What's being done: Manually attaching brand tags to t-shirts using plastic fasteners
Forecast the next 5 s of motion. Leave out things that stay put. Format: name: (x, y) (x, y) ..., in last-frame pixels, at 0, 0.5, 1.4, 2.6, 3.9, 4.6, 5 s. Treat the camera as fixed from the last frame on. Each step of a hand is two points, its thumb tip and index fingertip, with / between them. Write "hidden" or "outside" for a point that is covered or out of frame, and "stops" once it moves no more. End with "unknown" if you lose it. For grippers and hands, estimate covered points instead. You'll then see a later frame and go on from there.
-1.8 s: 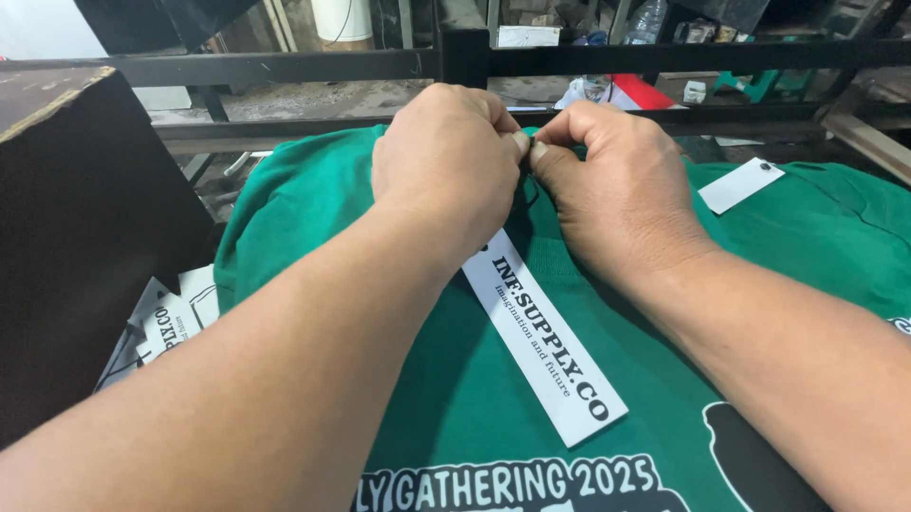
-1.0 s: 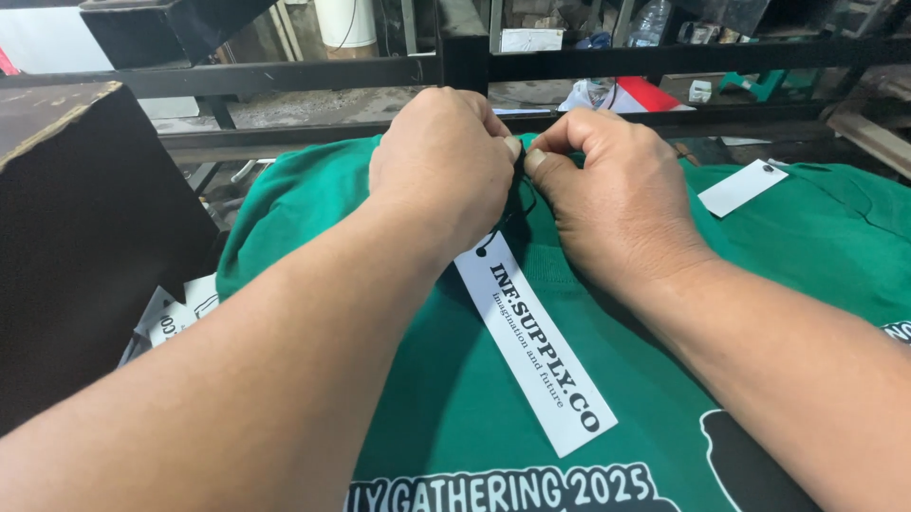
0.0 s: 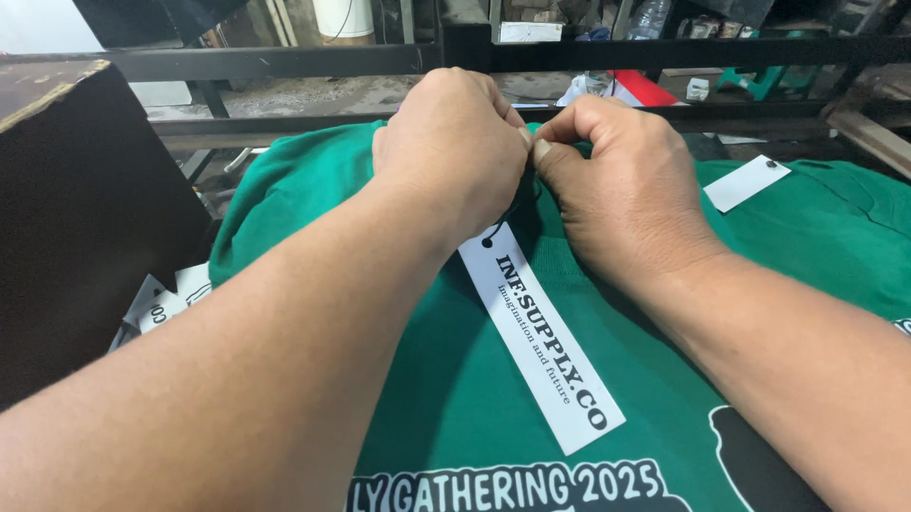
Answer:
left hand: (496, 151)/(521, 149) (483, 127)/(494, 137) (516, 137)/(510, 156) (509, 121)/(503, 143) (515, 118)/(502, 160) (504, 136)/(517, 142) (501, 135)/(513, 146)

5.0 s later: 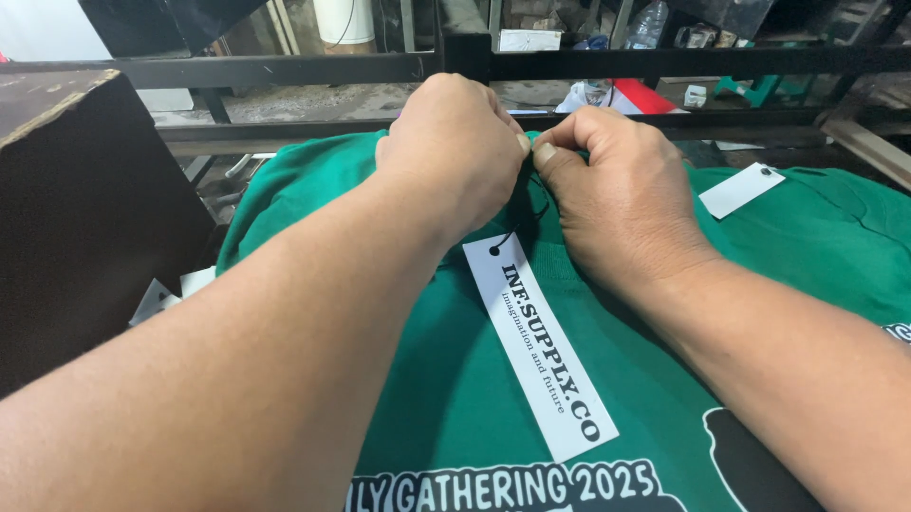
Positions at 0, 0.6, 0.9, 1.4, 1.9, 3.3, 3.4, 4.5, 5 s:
white brand tag with black cord: (539, 346) (539, 345) (539, 345) (538, 345) (538, 344) (541, 342) (540, 342) (540, 335) (540, 279)
folded green printed t-shirt: (473, 390) (472, 389) (472, 389) (470, 389) (471, 388) (475, 391) (494, 376) stops
left hand: (503, 143)/(514, 154) (510, 139)/(524, 155) (492, 143)/(517, 156) (510, 153)/(519, 157) (475, 118)/(492, 128) (501, 117)/(499, 146) (486, 149)/(502, 157) (467, 179)/(417, 148) (524, 274)/(506, 274)
right hand: (546, 154)/(536, 163) (548, 156)/(534, 160) (551, 165)/(533, 165) (547, 159)/(531, 162) (546, 154)/(536, 158) (579, 124)/(571, 142) (597, 124)/(583, 142) (634, 130)/(622, 136) (736, 182)/(721, 191)

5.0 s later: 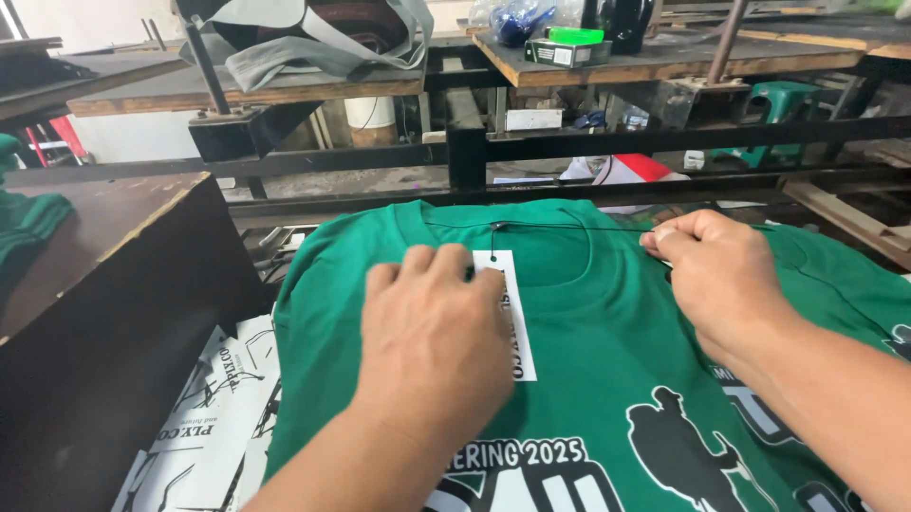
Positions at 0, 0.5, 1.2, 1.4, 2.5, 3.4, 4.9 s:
white brand tag with black cord: (508, 313) (489, 292) (495, 296) (496, 292) (506, 283) stops
folded green printed t-shirt: (491, 384) (491, 384) (491, 384) (491, 384) (512, 386) (510, 389) (519, 398)
left hand: (490, 307)/(481, 309) (637, 347)/(647, 262) (670, 397)/(647, 357) (706, 421)/(658, 372) outside/(750, 463) outside/(742, 494) outside
right hand: (661, 238)/(651, 245) (655, 300)/(639, 304) (670, 343)/(648, 343) (681, 357)/(656, 340) (743, 363)/(714, 379) (762, 429)/(733, 379) (699, 329)/(704, 251)

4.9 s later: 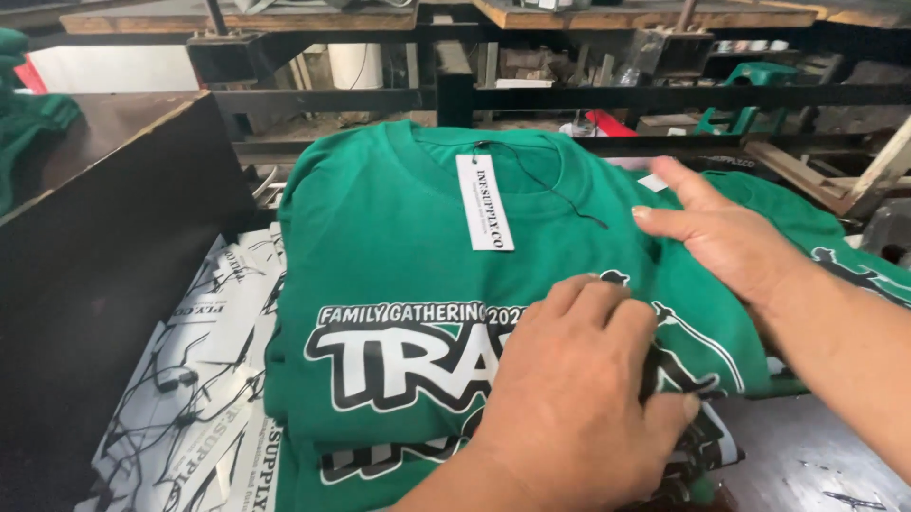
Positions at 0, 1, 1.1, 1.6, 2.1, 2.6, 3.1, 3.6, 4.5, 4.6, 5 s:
folded green printed t-shirt: (491, 282) (482, 279) (483, 279) (534, 248) (652, 230) (754, 225) (786, 228) (754, 243) (685, 226) (651, 229) (651, 229)
left hand: (686, 400)/(634, 351) (672, 383)/(641, 301) (677, 376)/(648, 293) (695, 362)/(731, 261) (778, 306)/(808, 234) (862, 312)/(888, 247) outside outside/(853, 227) (639, 242)/(641, 216) (595, 204)/(571, 196) (450, 194)/(413, 168)
right hand: (639, 214)/(651, 160) (587, 207)/(589, 174) (589, 204)/(587, 168) (608, 176)/(597, 123) (680, 169)/(669, 120) (768, 184)/(753, 144) (791, 201)/(764, 169) (803, 202)/(815, 168) (679, 200)/(687, 167) (637, 189)/(640, 154) (502, 202)/(505, 156)

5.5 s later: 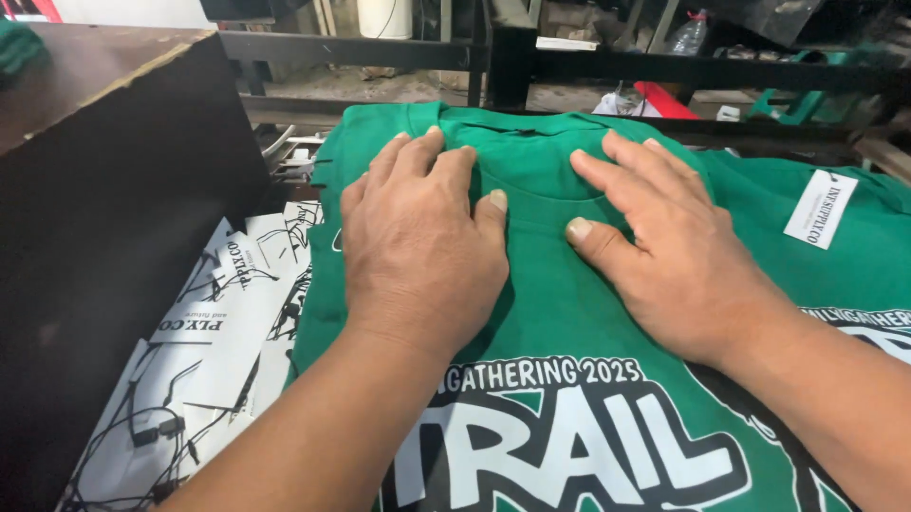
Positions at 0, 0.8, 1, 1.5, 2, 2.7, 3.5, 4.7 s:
white brand tag with black cord: hidden hidden hidden (218, 240) (216, 244) (215, 244) (186, 184) (439, 261)
left hand: (494, 200)/(468, 159) (311, 228)/(321, 218) (263, 268)/(242, 238) (290, 288)/(242, 287) (277, 298)/(240, 301) (232, 301)/(235, 312) (167, 170)/(186, 182) (405, 109)/(378, 76)
right hand: (578, 225)/(579, 161) (575, 234)/(573, 172) (562, 233)/(566, 175) (459, 263)/(476, 179) (459, 262)/(476, 180) (461, 264)/(476, 181) (405, 263)/(372, 185) (627, 175)/(621, 199)

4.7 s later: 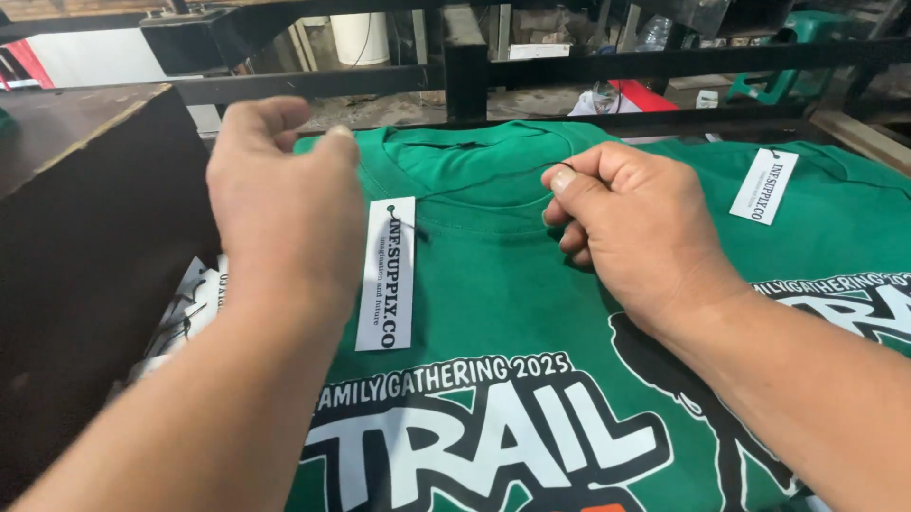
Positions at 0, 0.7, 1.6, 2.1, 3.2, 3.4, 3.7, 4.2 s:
white brand tag with black cord: (387, 274) (334, 253) stops
left hand: (334, 138)/(309, 110) (512, 223)/(506, 133) (477, 200)/(475, 212) (514, 212)/(511, 202) (527, 215)/(513, 212) (521, 211)/(509, 228) (519, 210)/(507, 223) (513, 207)/(500, 220)
right hand: (552, 176)/(549, 199) (537, 215)/(549, 206) (535, 216)/(525, 213) (541, 206)/(531, 190) (533, 211)/(543, 198) (534, 207)/(543, 189) (535, 208)/(542, 188) (530, 214)/(527, 213)

